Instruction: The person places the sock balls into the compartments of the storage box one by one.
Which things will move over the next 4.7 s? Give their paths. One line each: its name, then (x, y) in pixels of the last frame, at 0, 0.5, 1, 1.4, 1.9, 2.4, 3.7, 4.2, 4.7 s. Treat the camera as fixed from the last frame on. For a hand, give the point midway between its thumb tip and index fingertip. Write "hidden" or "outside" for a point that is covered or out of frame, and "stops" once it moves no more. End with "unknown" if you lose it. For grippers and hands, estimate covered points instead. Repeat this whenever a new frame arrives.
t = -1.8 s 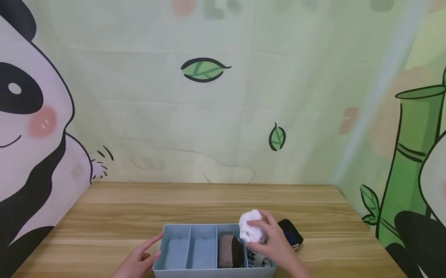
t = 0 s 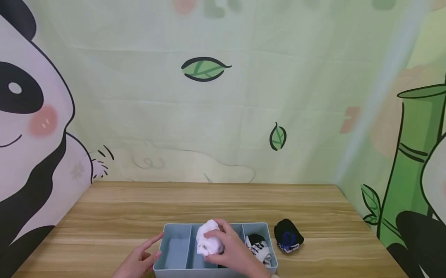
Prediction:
white sock ball: (209, 238) (202, 241) (200, 244) (201, 250) stops
right hand: (202, 238) (197, 242) (194, 243) (196, 243) (201, 239) (210, 237) (242, 229) (255, 228) (266, 227)

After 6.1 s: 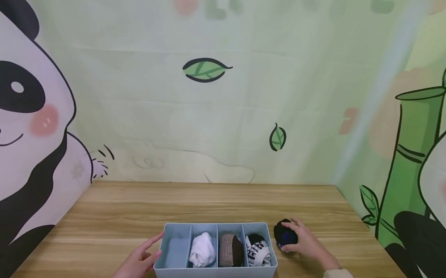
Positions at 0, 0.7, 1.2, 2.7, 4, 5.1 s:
black and blue sock ball: (286, 235) (285, 235) (285, 231) (241, 222) (193, 233) (178, 239)
right hand: (274, 228) (273, 228) (274, 225) (233, 218) (193, 229) (175, 237)

